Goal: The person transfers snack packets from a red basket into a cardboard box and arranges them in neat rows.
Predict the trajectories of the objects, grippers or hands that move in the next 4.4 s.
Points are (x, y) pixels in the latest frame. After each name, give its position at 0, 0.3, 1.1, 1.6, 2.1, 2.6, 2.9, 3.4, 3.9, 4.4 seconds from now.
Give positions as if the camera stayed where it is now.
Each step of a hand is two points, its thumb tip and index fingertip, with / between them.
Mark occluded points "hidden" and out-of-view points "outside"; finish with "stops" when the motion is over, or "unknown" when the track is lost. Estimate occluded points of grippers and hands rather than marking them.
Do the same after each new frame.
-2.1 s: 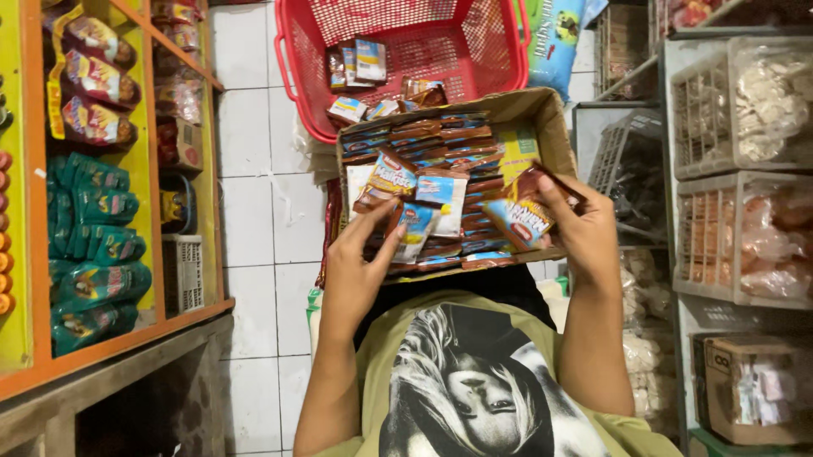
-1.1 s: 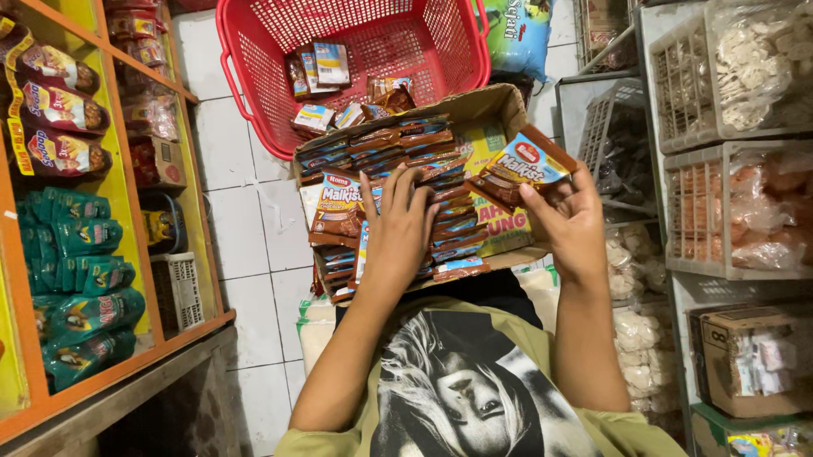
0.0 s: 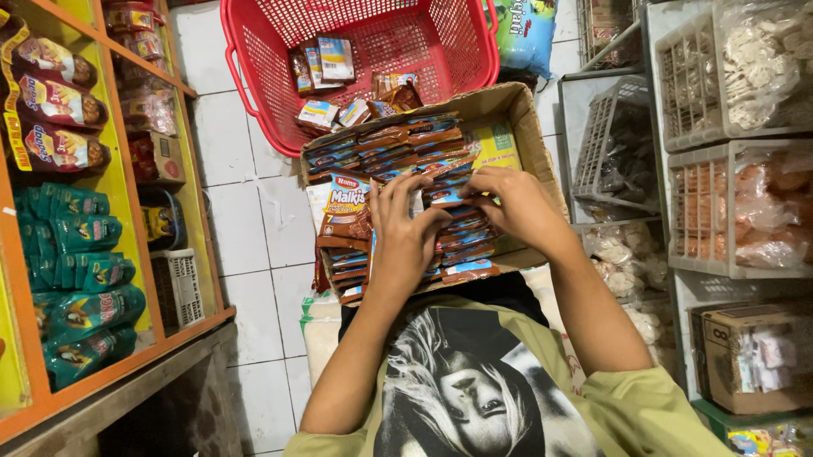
brown and blue Malkist packet: (372, 251) (372, 251) (372, 251) (372, 251) (372, 251) (386, 265) (419, 245) (506, 140) (474, 128) (471, 122)
brown and blue Malkist packet: (412, 201) (412, 201) (412, 201) (412, 201) (412, 201) (412, 201) (412, 201) (412, 201) (412, 201) (408, 221)
left hand: (441, 225)/(446, 222) (447, 221)/(443, 210) (403, 190)/(410, 167) (413, 196)/(414, 172) (344, 230)/(344, 212) (389, 265)/(369, 221) (411, 263)/(404, 227) (404, 222)/(372, 176) (403, 225)/(384, 190) (403, 225)/(385, 194)
right hand: (476, 205)/(465, 193) (468, 205)/(459, 196) (477, 168)/(461, 154) (486, 161)/(474, 141) (449, 208)/(450, 180) (414, 254)/(421, 223) (467, 215)/(451, 200) (507, 149)/(520, 111) (495, 129)/(474, 107) (482, 116)/(473, 90)

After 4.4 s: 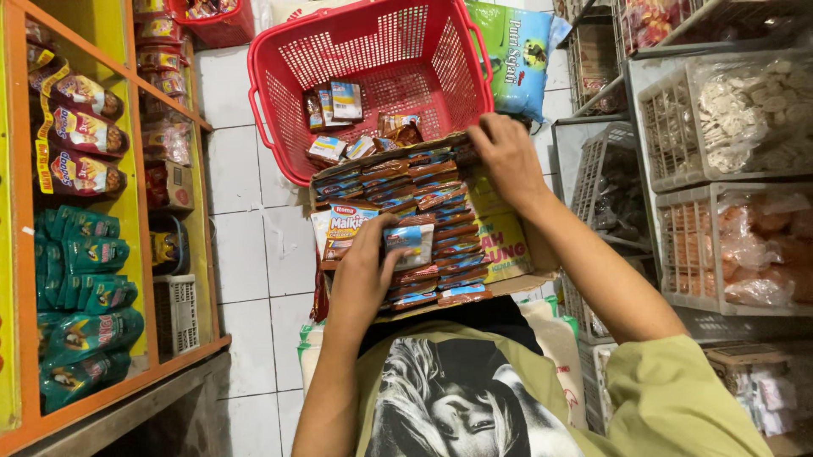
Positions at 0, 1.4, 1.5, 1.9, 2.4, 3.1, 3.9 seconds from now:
brown and blue Malkist packet: (410, 244) (417, 242) (419, 242) (433, 233) (452, 228) (437, 222) (467, 221)
left hand: (405, 249)/(389, 219) (419, 244)/(402, 212) (420, 244)/(404, 211) (430, 238)/(415, 205) (447, 233)/(434, 201) (436, 223)/(418, 190) (441, 234)/(424, 199)
right hand: (480, 150)/(472, 127) (479, 160)/(478, 137) (480, 160)/(476, 133) (491, 163)/(477, 139) (500, 151)/(484, 133) (473, 178)/(475, 165) (486, 230)/(474, 207)

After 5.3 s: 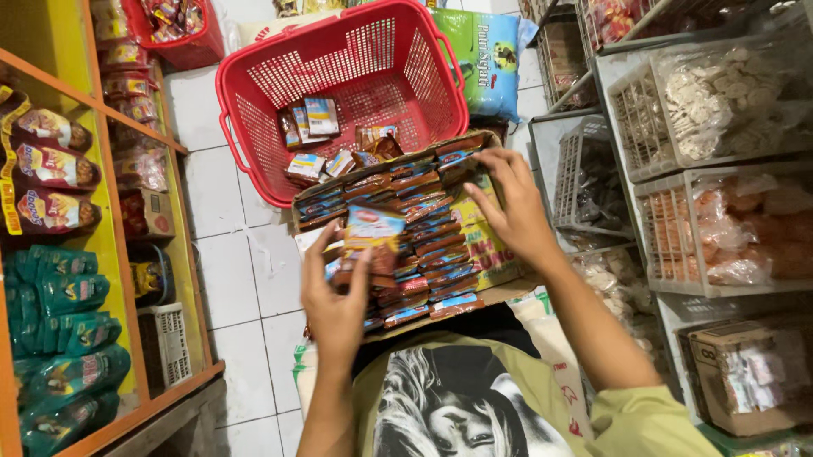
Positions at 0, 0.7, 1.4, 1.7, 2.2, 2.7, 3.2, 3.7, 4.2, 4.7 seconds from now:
brown and blue Malkist packet: (371, 242) (498, 191) (462, 172) (459, 167) (453, 166) (453, 170) (454, 175) hidden hidden hidden
brown and blue Malkist packet: (310, 246) (310, 246) (310, 246) (310, 246) (310, 246) (310, 246) (313, 260) (392, 267) (417, 248) (464, 271)
left hand: (366, 250)/(333, 222) (438, 255)/(421, 219) (423, 256)/(411, 230) (422, 260)/(409, 232) (423, 264)/(410, 238) (370, 263)/(358, 243) (328, 264)/(304, 244) (390, 285)/(389, 256) (389, 251)/(377, 230) (446, 262)/(443, 242)
right hand: (470, 189)/(478, 154) (505, 209)/(499, 182) (488, 172)/(478, 157) (480, 171)/(473, 148) (460, 179)/(452, 140) (460, 185)/(452, 150) (402, 256)/(398, 222) (439, 260)/(444, 223) (446, 259)/(458, 221) (483, 268)/(478, 238)

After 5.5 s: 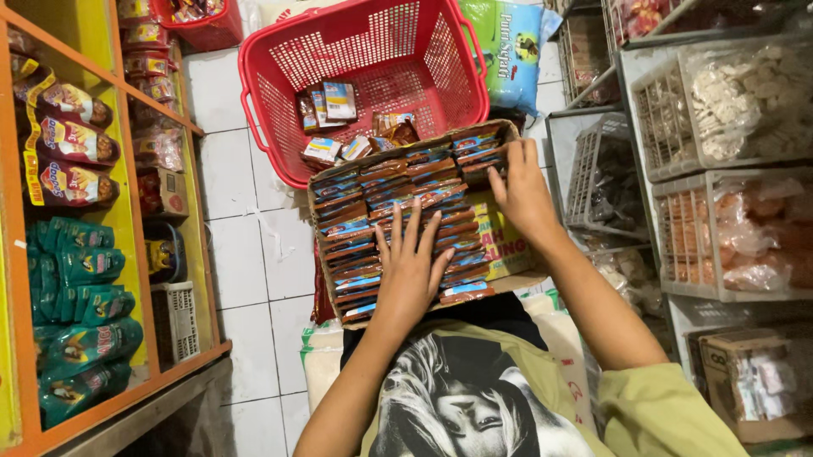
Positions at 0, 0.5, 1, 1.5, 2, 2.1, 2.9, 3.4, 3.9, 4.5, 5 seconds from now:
small stack of Malkist packets: (327, 105) (327, 105) (327, 105) (317, 118) (355, 105) (362, 95) (429, 197) (443, 221) (430, 231) (419, 239) (418, 232)
brown and blue Malkist packet: hidden hidden hidden hidden hidden hidden hidden hidden (481, 194) (467, 233) (482, 187)
left hand: (453, 252)/(437, 213) (432, 246)/(412, 194) (290, 131)/(294, 95) (291, 138)/(291, 110) (297, 133)/(299, 116) (295, 127)/(297, 113) (443, 228)/(419, 183) (440, 254)/(419, 207) (421, 250)/(407, 220) (423, 261)/(408, 224) (412, 248)/(400, 223)
right hand: (494, 171)/(504, 150) (472, 161)/(485, 116) (352, 94)/(328, 87) (317, 116)/(301, 119) (355, 100)/(347, 94) (374, 96)/(359, 77) (441, 246)/(451, 176) (450, 237)/(479, 169) (496, 221)/(503, 204) (461, 247)/(466, 223) (486, 199)/(494, 178)

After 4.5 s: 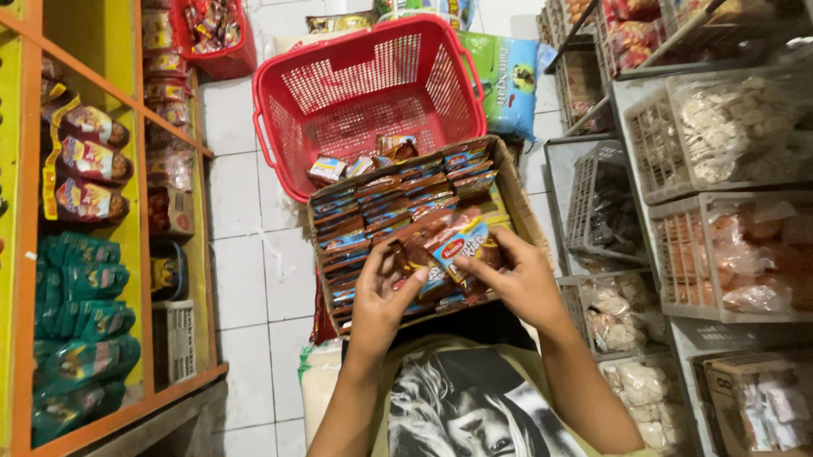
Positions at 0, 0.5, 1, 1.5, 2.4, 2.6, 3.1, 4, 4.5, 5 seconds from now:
small stack of Malkist packets: (419, 254) (418, 247) (426, 255) (430, 254) (432, 257) (432, 258) (445, 250) (422, 264) (422, 262) (476, 230)
brown and blue Malkist packet: (465, 248) (479, 204) (477, 190) (470, 188) (470, 188) (470, 189) (476, 181) hidden hidden hidden
brown and blue Malkist packet: hidden hidden hidden hidden hidden hidden (452, 237) (477, 195) (475, 190) (480, 187)
left hand: (423, 275)/(408, 240) (412, 263)/(400, 238) (419, 268)/(407, 244) (422, 267)/(410, 241) (423, 271)/(412, 246) (423, 271)/(410, 245) (436, 265)/(422, 235) (408, 261)/(406, 246) (408, 257)/(406, 241) (438, 263)/(431, 243)
right hand: (459, 262)/(465, 239) (484, 216)/(491, 196) (484, 197)/(499, 169) (481, 194)/(483, 167) (497, 188)/(473, 170) (489, 192)/(474, 165) (460, 262)/(458, 203) (498, 214)/(475, 192) (480, 206)/(486, 159) (495, 234)/(503, 210)

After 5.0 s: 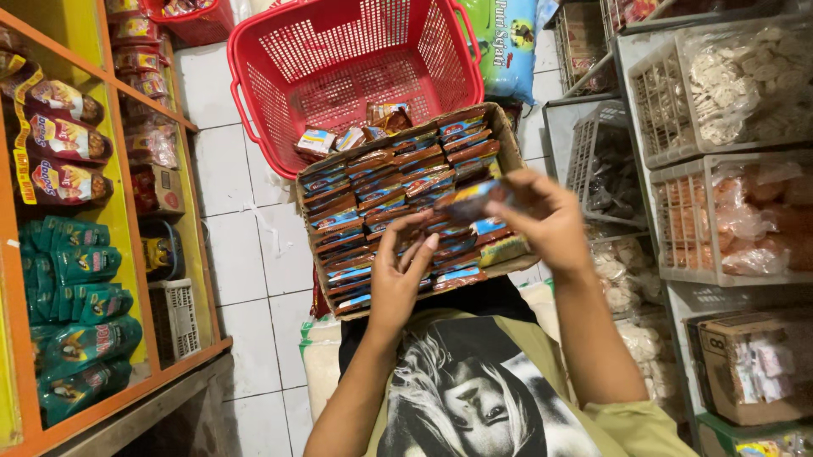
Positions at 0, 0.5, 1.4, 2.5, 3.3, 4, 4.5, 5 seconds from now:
small stack of Malkist packets: (471, 206) (481, 205) (483, 217) (470, 178) hidden hidden hidden hidden
bunch of Malkist packets: (381, 122) (381, 122) (381, 122) (381, 122) (367, 114) (363, 124) (357, 110) (349, 97)
left hand: (432, 241)/(425, 220) (436, 246)/(437, 226) (437, 247)/(440, 230) (408, 240)/(405, 221) (286, 113)/(289, 95) stops
right hand: (492, 209)/(499, 184) (489, 188)/(475, 172) (490, 238)/(473, 200) (473, 194)/(473, 134) (404, 123)/(363, 96) (367, 139)/(333, 126) (369, 149)/(322, 134) (355, 96)/(327, 76)

